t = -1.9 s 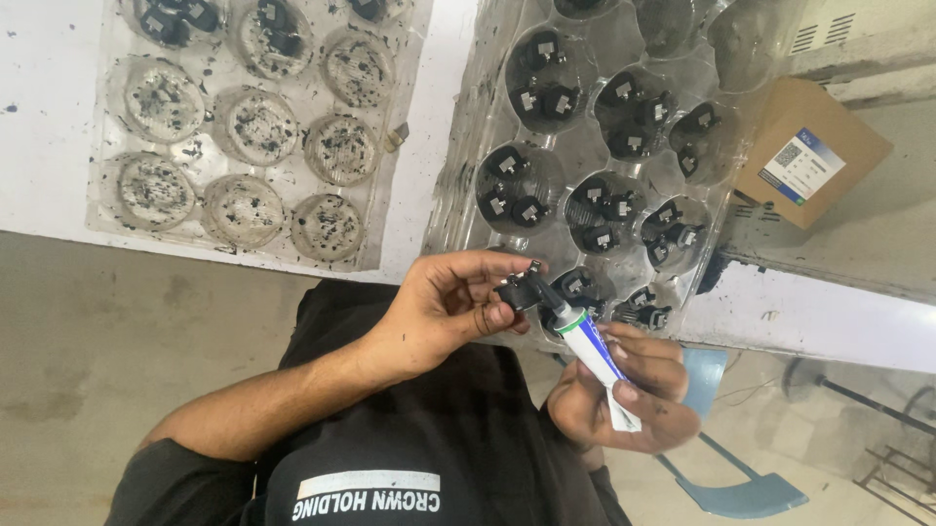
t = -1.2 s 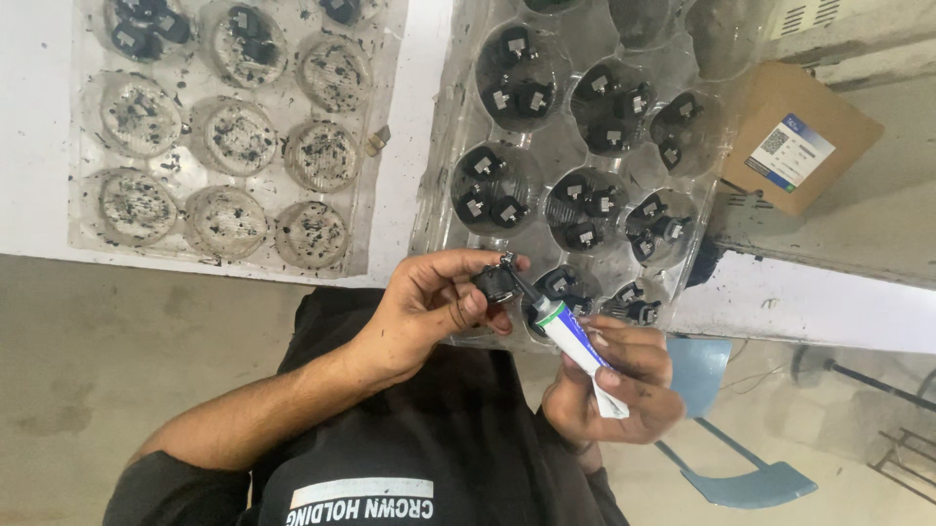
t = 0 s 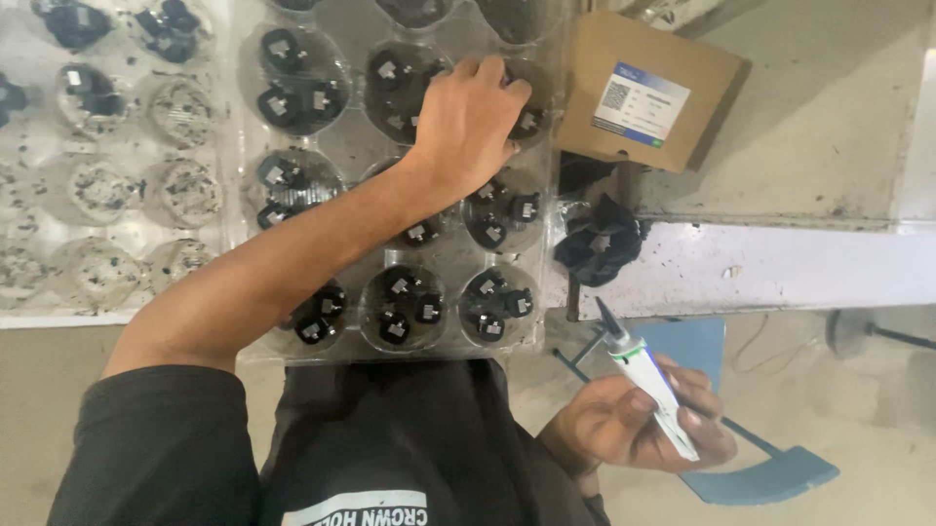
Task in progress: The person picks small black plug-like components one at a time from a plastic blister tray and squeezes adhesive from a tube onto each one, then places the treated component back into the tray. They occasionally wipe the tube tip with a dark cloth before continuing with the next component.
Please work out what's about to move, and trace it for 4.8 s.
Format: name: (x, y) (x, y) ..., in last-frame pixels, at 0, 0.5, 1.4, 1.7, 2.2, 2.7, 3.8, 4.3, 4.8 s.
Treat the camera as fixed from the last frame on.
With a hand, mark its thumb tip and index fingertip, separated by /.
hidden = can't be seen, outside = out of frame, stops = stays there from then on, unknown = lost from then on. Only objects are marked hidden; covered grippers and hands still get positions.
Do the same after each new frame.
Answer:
white and blue adhesive tube: (648, 380) (550, 343) (445, 332) (363, 354) (362, 370) (358, 371) (368, 363) (370, 357) (375, 351)
small black plug component: (105, 104) (105, 104) (111, 152) (222, 272) (264, 304) (286, 303) (319, 301) (343, 310) (343, 305)
left hand: (511, 142)/(513, 99) (55, 47)/(35, 36) (147, 164)/(110, 118) (237, 302)/(208, 244) (247, 326)/(245, 271) (264, 331)/(264, 274) (282, 337)/(289, 276) (275, 338)/(318, 288) (263, 328)/(309, 283)
right hand: (653, 390)/(689, 411) (552, 354)/(594, 359) (441, 347)/(486, 347) (354, 366)/(410, 364) (365, 363)/(393, 389) (361, 363)/(375, 389) (370, 360)/(412, 375) (374, 352)/(407, 379) (370, 352)/(410, 369)

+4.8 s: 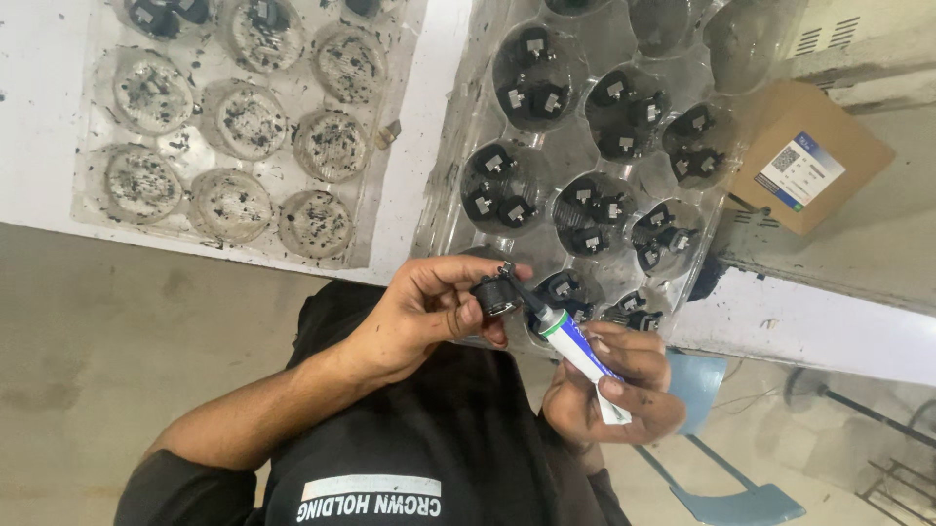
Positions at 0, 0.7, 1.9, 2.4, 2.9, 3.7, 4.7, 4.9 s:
white and blue adhesive tube: (578, 351) (651, 391) (689, 360) (656, 359) (620, 330) (565, 335) (584, 339) (575, 341)
small black plug component: (497, 294) (531, 283) (555, 29) (598, 7) outside stops
small black plug component: (268, 15) (268, 15) (268, 15) (268, 15) (268, 15) (264, 19) (485, 253) (494, 261)
left hand: (476, 308)/(509, 273) (575, 312)/(587, 252) (583, 67)/(588, 18) unknown
right hand: (573, 350)/(617, 375) (637, 403)/(699, 429) (679, 368)/(718, 388) (649, 362)/(687, 384) (614, 330)/(656, 349) (567, 340)/(607, 352) (576, 330)/(633, 354) (569, 334)/(624, 361)

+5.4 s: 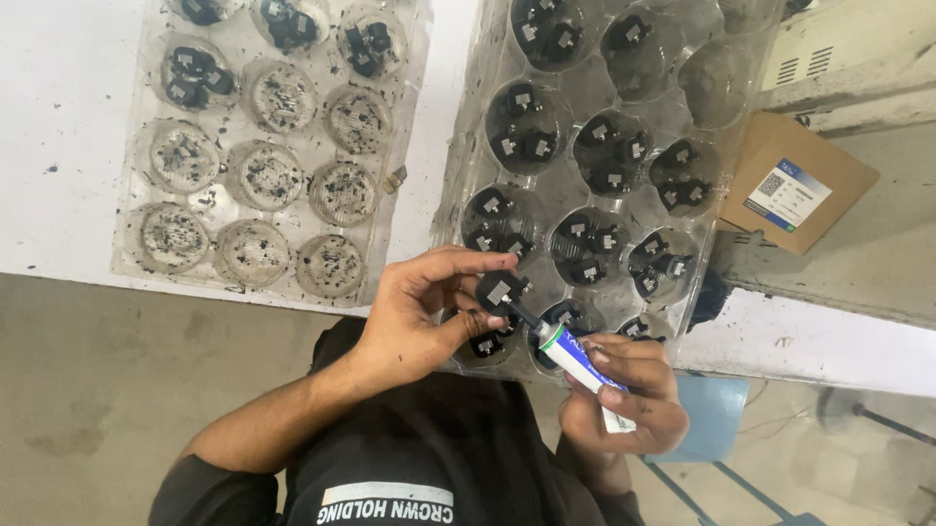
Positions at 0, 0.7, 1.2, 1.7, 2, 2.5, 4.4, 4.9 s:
white and blue adhesive tube: (576, 362) (576, 361) (597, 372) (580, 360) (581, 357) (587, 360) (635, 350) (585, 351)
small black plug component: (499, 292) (495, 284) (503, 298) (513, 309) (509, 304) (512, 307) (625, 77) (625, 77)
left hand: (496, 319)/(509, 262) (491, 314)/(501, 256) (502, 327)/(517, 272) (502, 333)/(524, 287) (503, 328)/(528, 284) (496, 319)/(524, 288) (213, 86)/(204, 76) unknown
right hand: (570, 354)/(617, 383) (572, 349)/(615, 377) (594, 363)/(641, 392) (577, 358)/(624, 385) (578, 355)/(623, 382) (584, 358)/(627, 381) (628, 351)/(673, 366) (582, 358)/(626, 371)

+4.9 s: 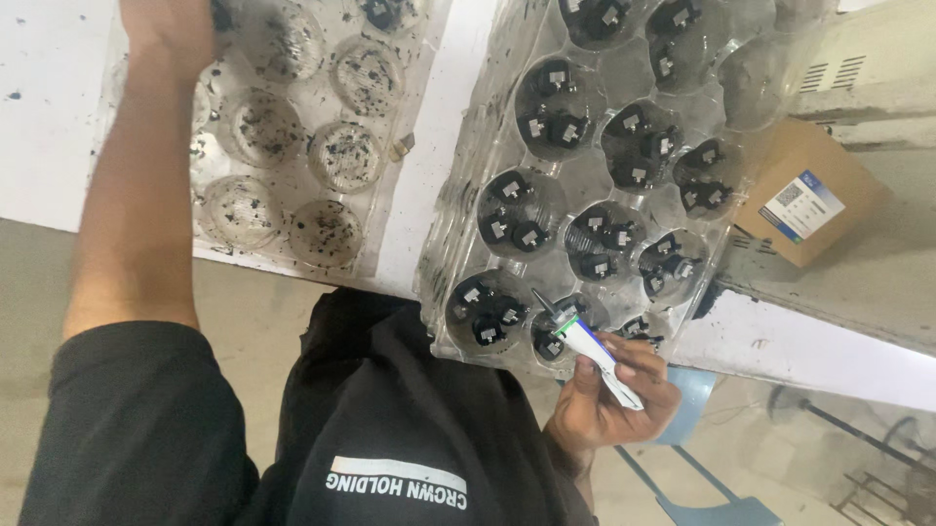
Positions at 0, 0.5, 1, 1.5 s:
white and blue adhesive tube: (589, 348) (600, 364) (612, 349) (583, 381)
small black plug component: (239, 10) outside (493, 270) (509, 307)
right hand: (586, 355)/(629, 371) (598, 370)/(637, 385) (591, 370)/(647, 356) (593, 373)/(629, 406)

